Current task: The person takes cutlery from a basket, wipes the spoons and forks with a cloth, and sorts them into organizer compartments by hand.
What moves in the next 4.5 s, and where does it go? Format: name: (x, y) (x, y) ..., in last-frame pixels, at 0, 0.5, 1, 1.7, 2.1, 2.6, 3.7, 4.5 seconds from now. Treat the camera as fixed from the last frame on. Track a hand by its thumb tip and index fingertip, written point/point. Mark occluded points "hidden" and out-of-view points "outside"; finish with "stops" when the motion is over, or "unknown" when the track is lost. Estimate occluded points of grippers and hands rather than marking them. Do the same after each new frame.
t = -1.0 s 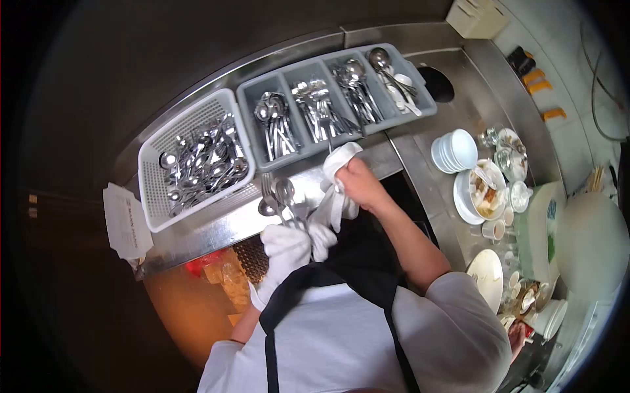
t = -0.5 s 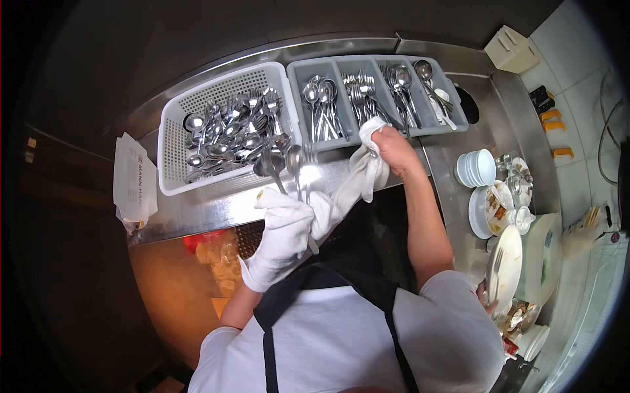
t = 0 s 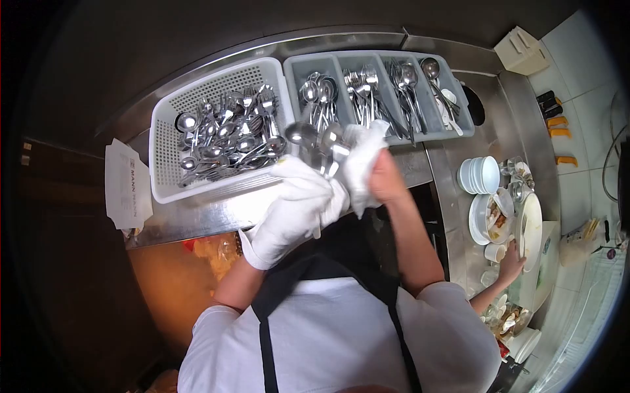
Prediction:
white cloth: (356, 167) (371, 142) (406, 128) (345, 146) (327, 136) (360, 141) (448, 137) (408, 166)
bunch of steel spoons and forks: (315, 147) (355, 109) (402, 78) (303, 113) (314, 139) (364, 146) (457, 93) (417, 62)
steel spoon: hidden hidden (403, 87) (333, 94) hidden hidden hidden hidden
left hand: (322, 198)/(324, 200) (364, 166)/(361, 168) (410, 135)/(401, 146) (306, 155)/(305, 142) (294, 163)/(293, 171) (310, 183)/(321, 155) (432, 174)/(417, 166) (383, 196)/(402, 161)
right hand: (354, 152)/(351, 143) (361, 144)/(355, 140) (405, 109)/(392, 112) (339, 116)/(327, 126) (328, 120)/(319, 115) (377, 146)/(369, 127) (463, 115)/(459, 115) (373, 165)/(393, 122)

